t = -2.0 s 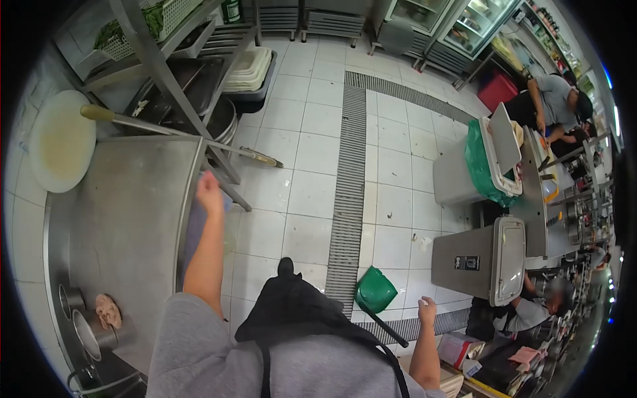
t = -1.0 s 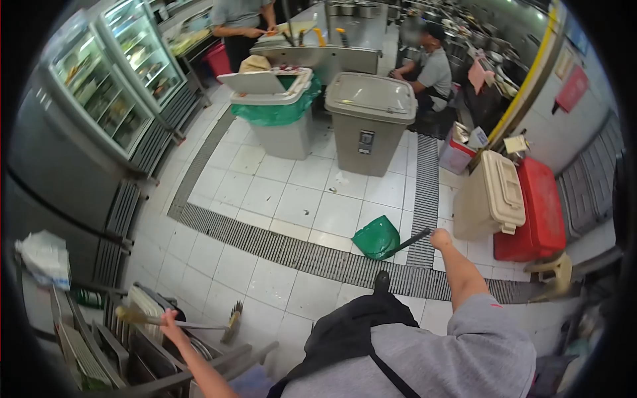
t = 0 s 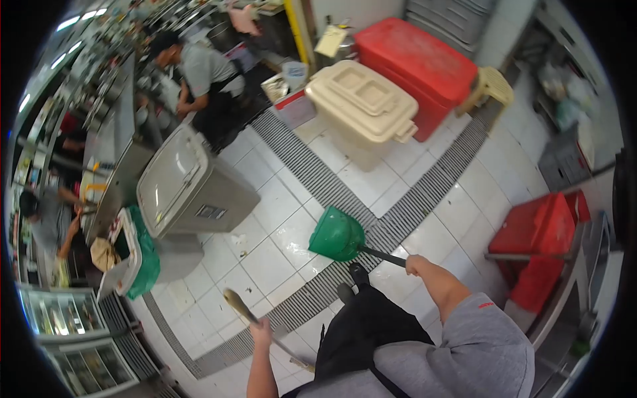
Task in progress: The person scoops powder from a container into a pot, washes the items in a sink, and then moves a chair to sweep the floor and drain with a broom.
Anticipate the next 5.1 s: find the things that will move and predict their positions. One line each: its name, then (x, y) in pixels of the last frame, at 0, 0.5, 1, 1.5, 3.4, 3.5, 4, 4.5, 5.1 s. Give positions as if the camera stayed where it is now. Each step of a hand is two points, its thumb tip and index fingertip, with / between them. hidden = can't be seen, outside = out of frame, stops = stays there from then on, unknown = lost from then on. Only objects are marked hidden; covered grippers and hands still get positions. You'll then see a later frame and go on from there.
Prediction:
broom with metal handle and yellow head: (271, 338) (316, 269) (537, 142) (535, 62) (534, 56) (529, 43) (542, 58) (546, 59) (545, 76)
green dustpan with black handle: (340, 237) (437, 238) (446, 256) (446, 256) (446, 256) (446, 256) hidden hidden hidden
yellow plastic stool: (489, 93) (489, 93) (489, 93) (489, 93) (548, 112) (563, 111) (596, 116) (589, 140) (589, 140)
left hand: (266, 319)/(268, 328) (322, 236)/(320, 251) (523, 94)/(514, 111) (517, 38)/(516, 44) (522, 35)/(522, 33) (526, 40)/(524, 40) (541, 61)/(540, 61) (548, 76)/(547, 77) (544, 82)/(542, 82)
right hand: (409, 273)/(413, 272) (471, 300)/(472, 301) (523, 232)/(525, 228) (520, 222)/(518, 227) (548, 97)/(550, 101) (563, 100)/(565, 104) (594, 112)/(595, 114) (586, 140)/(586, 141) (586, 148)/(585, 149)

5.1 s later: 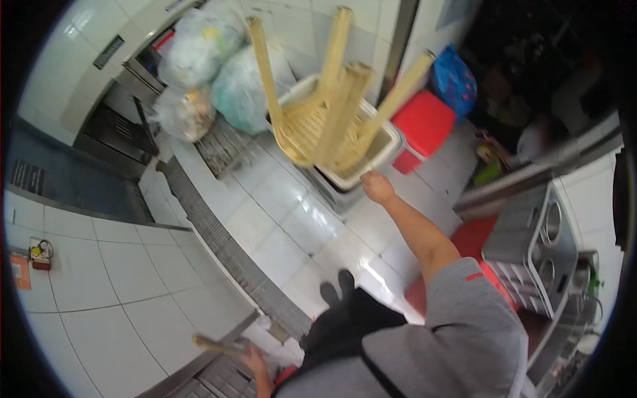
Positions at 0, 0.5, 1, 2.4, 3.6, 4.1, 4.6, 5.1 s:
broom with metal handle and yellow head: (242, 354) (282, 295) (338, 278) hidden hidden hidden hidden (363, 264)
red lid of small cooler: (425, 121) (425, 121) (425, 121) (427, 120) (452, 113) (435, 111) (424, 120) (424, 120)
left hand: (249, 346)/(251, 349) (296, 292)/(294, 295) (357, 281)/(353, 286) (332, 182)/(328, 183) (333, 235)/(333, 237) (351, 218)/(350, 221) (338, 210)/(333, 218) (369, 258)/(365, 264)
right hand: (366, 187)/(365, 184) (448, 264)/(448, 263) (462, 198)/(461, 198) (414, 111)/(415, 108) (448, 108)/(450, 108) (420, 92)/(422, 88) (416, 130)/(419, 134) (426, 122)/(412, 121)

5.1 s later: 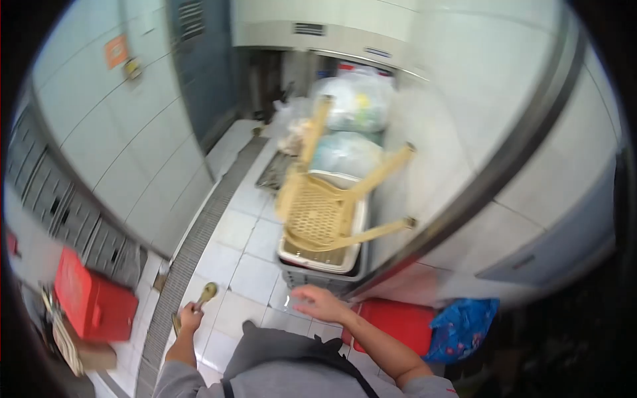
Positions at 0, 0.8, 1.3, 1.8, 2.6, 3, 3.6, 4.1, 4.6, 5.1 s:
broom with metal handle and yellow head: (195, 308) (135, 239) (156, 244) (108, 249) (87, 224) (88, 235) (73, 239) (56, 242) (61, 251) (65, 270)
left hand: (201, 313)/(196, 310) (174, 244)/(172, 247) (192, 259)/(191, 257) (137, 254)/(136, 252) (109, 233)/(109, 230) (112, 252)/(113, 252) (102, 246)/(103, 246) (78, 246)/(79, 247) (78, 250)/(78, 253) (90, 269)/(92, 271)
right hand: (296, 308)/(293, 296) (75, 135)/(86, 127) (108, 184)/(115, 178) (68, 156)/(67, 155) (63, 139)/(64, 141) (64, 191)/(65, 190) (40, 190)/(40, 188) (26, 188)/(25, 190) (24, 178)/(24, 177) (26, 222)/(25, 225)

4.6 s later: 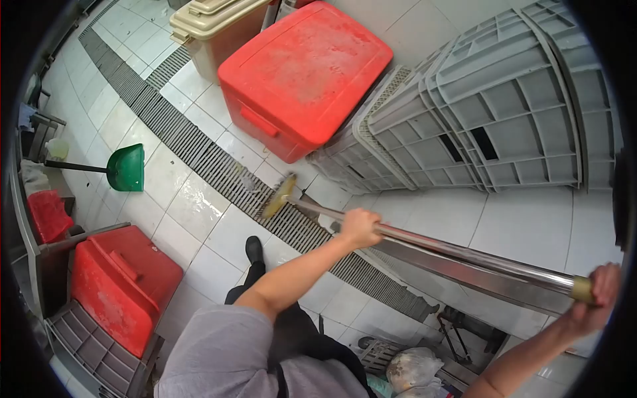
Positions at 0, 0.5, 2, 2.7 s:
broom with metal handle and yellow head: (393, 232) (340, 221) (188, 159) (200, 85)
left hand: (380, 231)/(375, 226) (337, 222)/(333, 220) (245, 151)/(239, 158) (250, 95)/(245, 108)

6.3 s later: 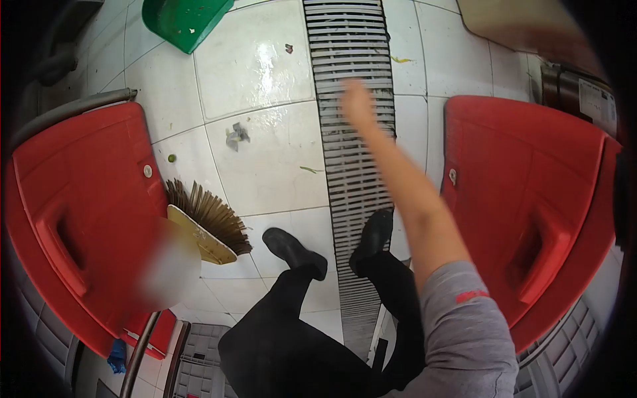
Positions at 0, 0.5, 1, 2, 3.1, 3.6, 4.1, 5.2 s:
broom with metal handle and yellow head: hidden (133, 357) hidden outside hidden hidden hidden (85, 384)

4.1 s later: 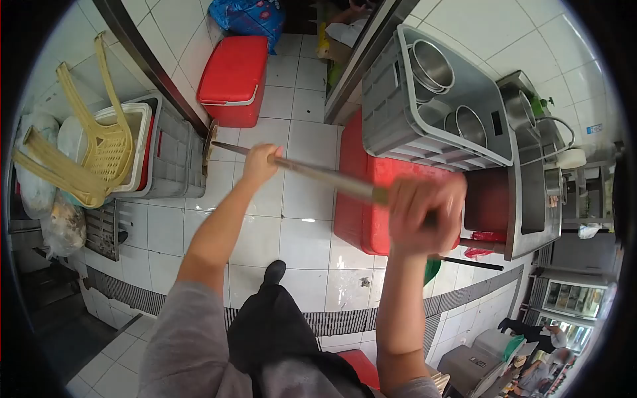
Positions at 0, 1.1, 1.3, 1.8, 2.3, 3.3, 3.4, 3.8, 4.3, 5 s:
broom with metal handle and yellow head: (289, 164) (349, 63) (355, 70) (370, 199) (336, 103) (329, 112) (331, 114) (353, 202) (322, 128) (333, 219)
left hand: (285, 159)/(279, 163) (341, 81)/(335, 77) (344, 100)/(339, 93) (338, 227)/(332, 215) (326, 118)/(321, 113) (312, 148)/(311, 147) (314, 149)/(314, 148) (330, 247)/(323, 234) (302, 147)/(307, 151) (308, 234)/(306, 226)
right hand: (456, 209)/(442, 209) (388, 53)/(390, 58) (417, 62)/(415, 69) (525, 337)/(506, 355) (371, 132)/(370, 136) (422, 141)/(398, 149) (423, 155)/(398, 161) unknown

